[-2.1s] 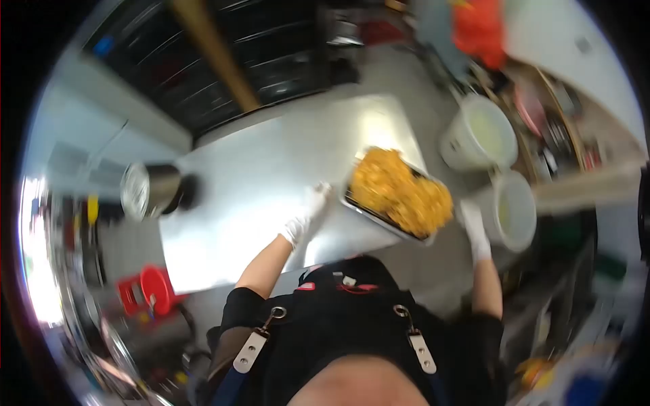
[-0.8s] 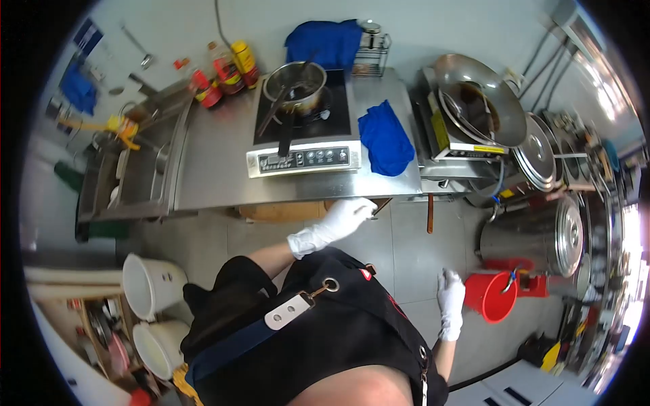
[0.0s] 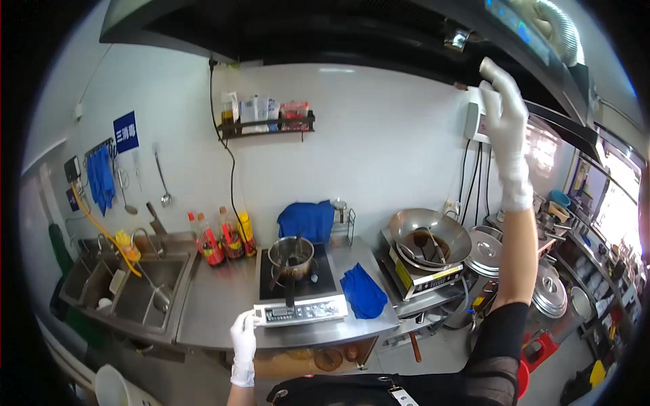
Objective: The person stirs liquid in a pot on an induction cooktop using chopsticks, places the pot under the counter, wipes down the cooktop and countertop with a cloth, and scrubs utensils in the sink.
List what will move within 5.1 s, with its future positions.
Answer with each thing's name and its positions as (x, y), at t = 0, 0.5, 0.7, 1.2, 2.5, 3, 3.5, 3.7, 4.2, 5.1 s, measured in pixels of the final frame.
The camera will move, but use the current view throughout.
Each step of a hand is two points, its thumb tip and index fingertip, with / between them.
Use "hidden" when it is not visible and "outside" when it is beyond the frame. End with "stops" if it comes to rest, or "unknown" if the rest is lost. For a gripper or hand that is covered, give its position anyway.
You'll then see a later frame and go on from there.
black power cord with plug: (230, 157) (230, 157) (230, 157) hidden (236, 160) (224, 169) (212, 178) (208, 181) (234, 152) (234, 152)
left hand: (250, 316)/(255, 311) (187, 340)/(191, 335) (189, 341)/(192, 337) (241, 344)/(244, 337) (142, 292)/(146, 292) unknown
right hand: (483, 85)/(486, 66) (595, 91)/(595, 99) (589, 84)/(589, 86) (317, 384)/(283, 336) (200, 76)/(208, 74) unknown

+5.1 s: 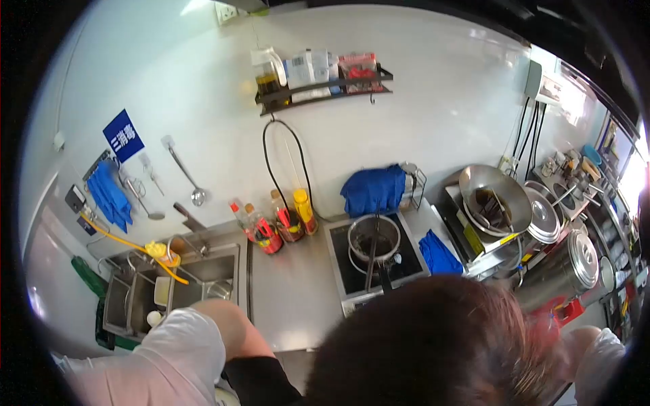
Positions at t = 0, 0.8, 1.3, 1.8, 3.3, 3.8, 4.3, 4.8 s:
long dark chopsticks: (373, 251) (373, 251) (373, 251) (373, 251) (221, 313) (229, 312) stops
left hand: outside/(138, 393) (358, 371)/(367, 359) (318, 310)/(325, 300) (326, 273)/(326, 267) (216, 311)/(223, 313) (220, 308)/(223, 311) (215, 319)/(217, 320) (204, 320)/(206, 322)

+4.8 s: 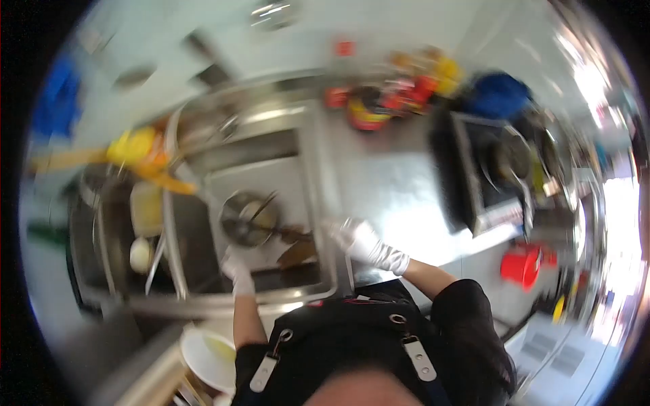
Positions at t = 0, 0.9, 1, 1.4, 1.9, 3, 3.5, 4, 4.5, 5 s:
steel saucepan with black handle: (510, 159) (510, 159) (510, 159) (512, 157) (510, 163) (458, 188) (419, 197) (416, 189) (414, 194) (414, 194)
long dark chopsticks: (279, 230) (279, 230) (279, 230) (279, 230) (279, 230) (279, 230) (279, 230) (279, 230) (260, 228) (290, 261)
blue wiping cloth: hidden (512, 191) (510, 191) (507, 224) (511, 229) (506, 193) (517, 200) (516, 206) stops
left hand: (234, 253)/(237, 255) (509, 230)/(506, 227) (521, 226)/(515, 222) (534, 216)/(532, 219) (518, 224)/(515, 229) (465, 271)/(462, 273) (439, 267)/(437, 272) (416, 268)/(410, 269) (254, 304)/(261, 298) (272, 249)/(275, 255)
right hand: (334, 235)/(328, 223) (522, 215)/(529, 207) (519, 217)/(523, 210) (525, 240)/(524, 237) (544, 238)/(540, 234) (518, 211)/(525, 202) (528, 213)/(531, 206) (417, 265)/(409, 258) (279, 233)/(279, 227) (308, 277)/(297, 269)

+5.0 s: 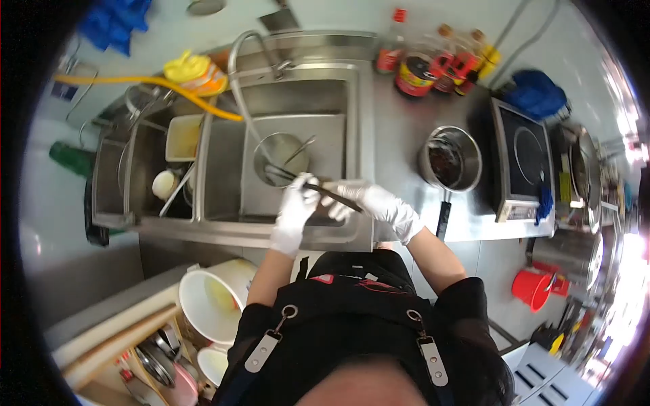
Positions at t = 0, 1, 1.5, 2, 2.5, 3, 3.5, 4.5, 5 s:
long dark chopsticks: (320, 190) (421, 194) (514, 201) (507, 184) (502, 185) (486, 186) (316, 217) (88, 190) (292, 193)
left hand: (305, 172)/(307, 178) (294, 218)/(302, 214) (316, 228)/(323, 222) (315, 237)/(321, 232) (309, 240)/(316, 234) (293, 245)/(301, 240) (254, 280)/(261, 272) (248, 317)/(253, 310) (253, 278)/(261, 272)
right hand: (337, 199)/(327, 192) (428, 193)/(424, 194) (544, 211)/(533, 207) (522, 184)/(516, 184) (520, 185)/(512, 186) (526, 196)/(513, 192) (324, 213)/(322, 208) (81, 198)/(79, 193) (311, 190)/(299, 184)

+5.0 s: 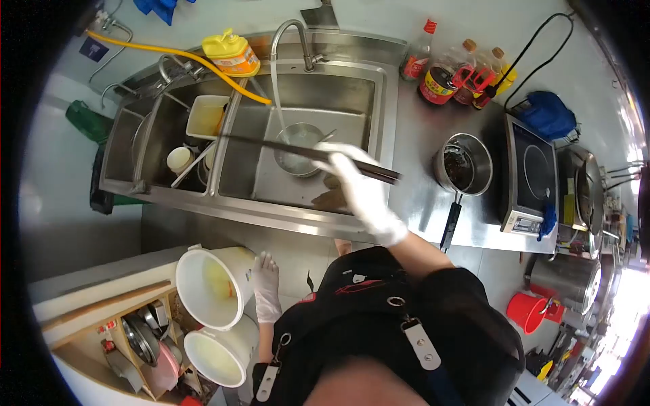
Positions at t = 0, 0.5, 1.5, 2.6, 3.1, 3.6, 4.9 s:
long dark chopsticks: (315, 156) (380, 151) (517, 191) (514, 193) (519, 195) (522, 197) (537, 202)
left hand: (255, 258)/(264, 253) (299, 250)/(308, 246) (328, 241)/(336, 239) (330, 252)/(336, 249) (333, 252)/(339, 248) (336, 253)/(341, 250) (321, 262)/(328, 259)
right hand: (333, 156)/(322, 150) (394, 145)/(388, 146) (520, 188)/(513, 187) (520, 190)/(513, 189) (526, 193)/(520, 193) (525, 195)/(519, 194) (543, 205)/(537, 201)

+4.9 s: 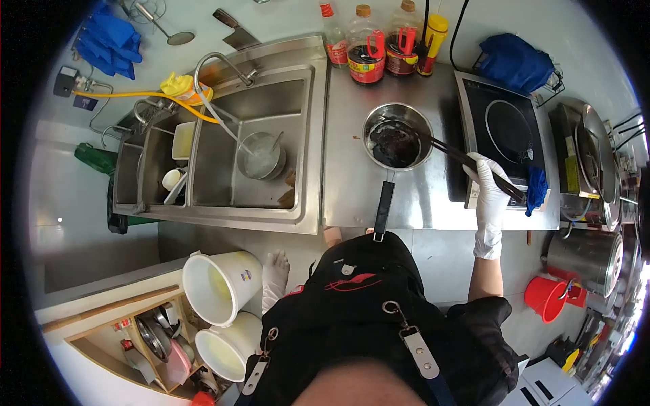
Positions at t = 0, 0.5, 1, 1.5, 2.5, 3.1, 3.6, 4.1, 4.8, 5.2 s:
long dark chopsticks: (457, 155) (437, 162) (448, 167) (443, 147) (186, 195) (240, 173) (261, 183) stops
left hand: (268, 253)/(278, 250) (270, 249)/(279, 246) (274, 245)/(282, 242) (272, 248)/(282, 245) (198, 266)/(205, 262) (186, 224)/(193, 223) (210, 212)/(219, 213) (265, 197)/(274, 199) (349, 204)/(353, 207) (380, 210)/(379, 216)
right hand: (480, 160)/(473, 156) (443, 161)/(442, 158) (470, 164)/(464, 164) (490, 156)/(475, 154) (176, 206)/(168, 202) (225, 189)/(220, 179) (270, 206)/(273, 199) (372, 211)/(394, 207) (412, 224)/(418, 220) (539, 194)/(551, 188)

